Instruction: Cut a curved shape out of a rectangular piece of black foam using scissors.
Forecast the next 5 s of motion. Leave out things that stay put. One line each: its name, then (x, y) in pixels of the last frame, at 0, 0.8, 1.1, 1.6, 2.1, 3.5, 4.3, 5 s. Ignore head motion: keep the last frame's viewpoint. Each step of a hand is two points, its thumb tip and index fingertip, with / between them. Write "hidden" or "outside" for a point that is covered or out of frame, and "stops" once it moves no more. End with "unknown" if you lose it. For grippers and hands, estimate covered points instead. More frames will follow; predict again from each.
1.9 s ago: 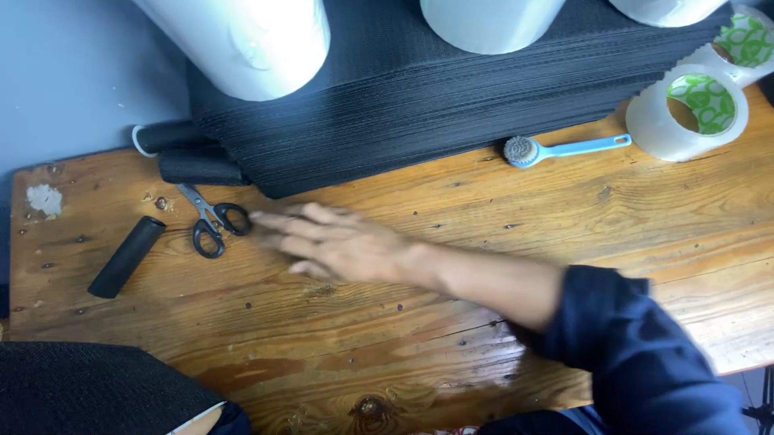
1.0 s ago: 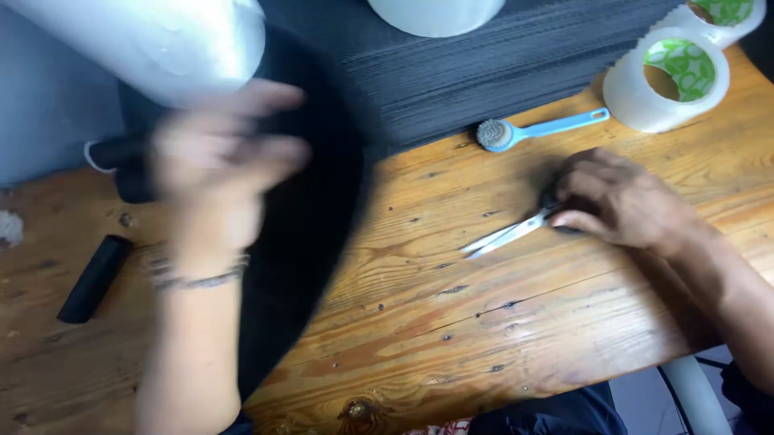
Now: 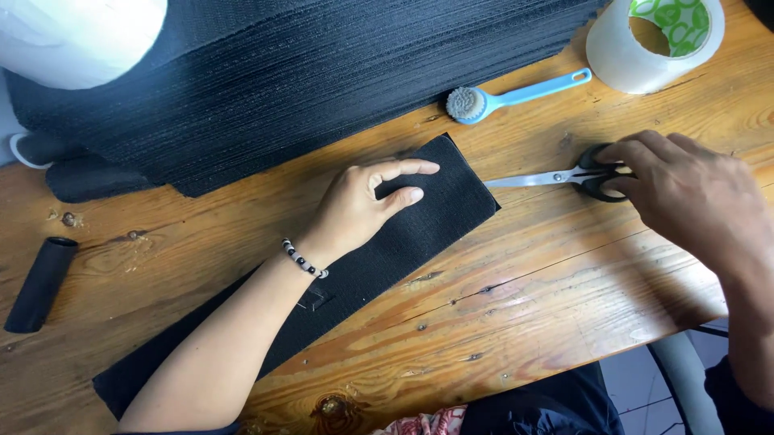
black-handled scissors: (559, 178) (477, 153) (467, 166) (470, 163) (476, 158) (469, 205) stops
long rectangular black foam strip: (312, 280) (298, 297) (298, 295) (295, 295) (290, 295) (265, 292) stops
left hand: (422, 193)/(437, 170) (397, 201)/(406, 178) (398, 202)/(407, 179) (393, 200)/(402, 178) (386, 195)/(395, 171) (351, 177)/(354, 154) stops
right hand: (621, 180)/(607, 157) (461, 208)/(468, 162) (460, 212)/(471, 162) (463, 211)/(473, 160) (465, 210)/(472, 163) (480, 250)/(502, 221) (481, 248)/(508, 214) (486, 251)/(515, 216)

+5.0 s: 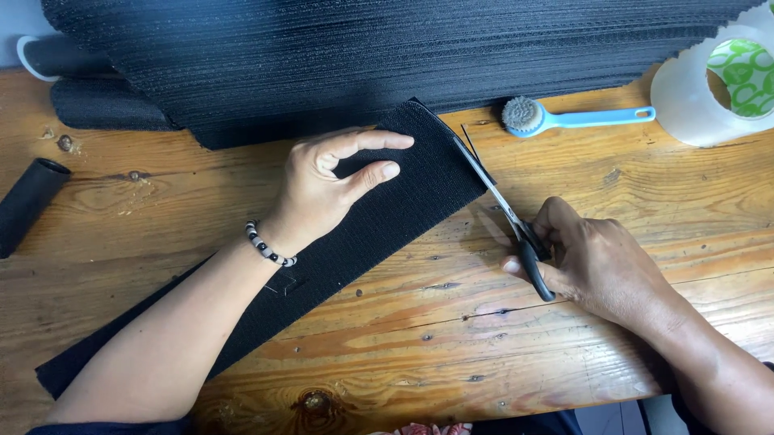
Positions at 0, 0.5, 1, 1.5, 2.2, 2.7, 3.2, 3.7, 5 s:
left hand: (397, 167)/(404, 144) (400, 172)/(408, 150) (400, 173)/(406, 151) (404, 180)/(410, 160) (404, 178)/(410, 159) (404, 180)/(410, 162) (406, 177)/(410, 161) (406, 178)/(412, 156) (404, 179)/(408, 162)

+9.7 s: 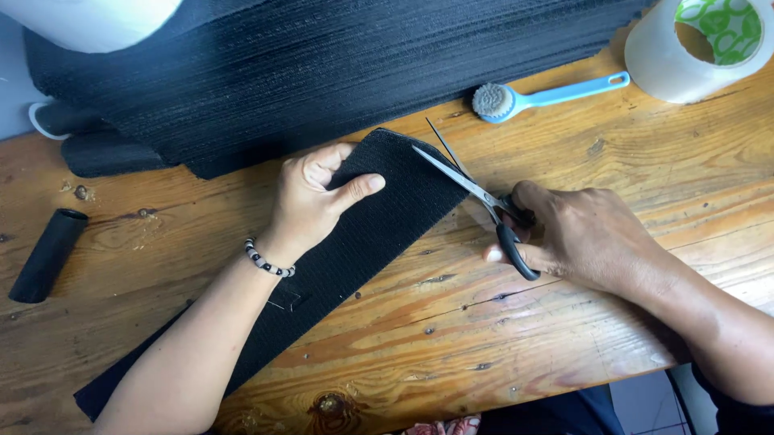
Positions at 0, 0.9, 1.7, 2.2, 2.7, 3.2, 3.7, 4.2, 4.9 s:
left hand: (382, 179)/(378, 165) (386, 172)/(376, 167) (382, 183)/(379, 159) (383, 182)/(380, 166) (384, 185)/(382, 162) (384, 184)/(384, 158) (387, 190)/(389, 162) (386, 187)/(387, 154) (385, 184)/(382, 149)

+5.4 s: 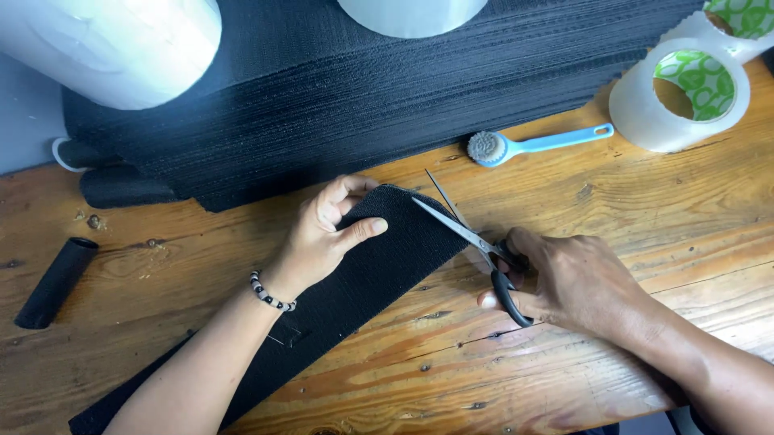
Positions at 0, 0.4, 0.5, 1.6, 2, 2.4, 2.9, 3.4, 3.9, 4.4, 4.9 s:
left hand: (382, 221)/(378, 186) (383, 220)/(379, 186) (383, 220)/(379, 186) (383, 224)/(378, 186) (385, 222)/(381, 187) (386, 222)/(382, 188) (387, 225)/(385, 191) (389, 225)/(385, 223) (389, 227)/(392, 215) stops

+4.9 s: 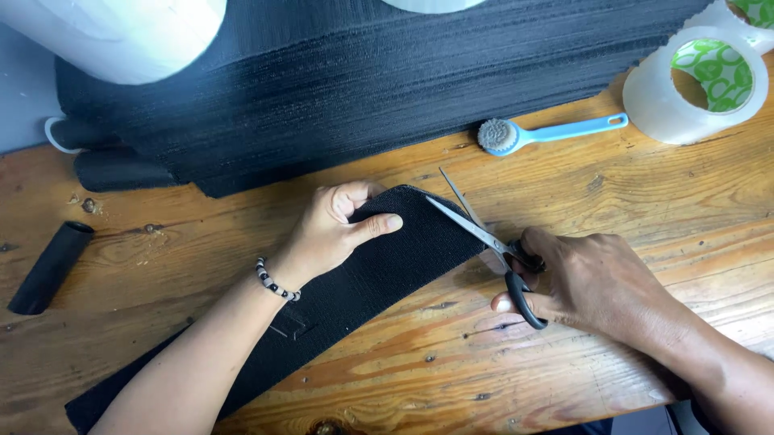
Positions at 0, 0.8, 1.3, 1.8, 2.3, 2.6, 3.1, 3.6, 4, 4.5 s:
left hand: (400, 219)/(401, 210) (403, 218)/(407, 203) (402, 219)/(404, 210) (404, 217)/(408, 204) (404, 223)/(404, 212) (403, 221)/(405, 211) (406, 222)/(404, 215) (407, 227)/(405, 219) (408, 222)/(412, 212) (409, 225)/(398, 227)

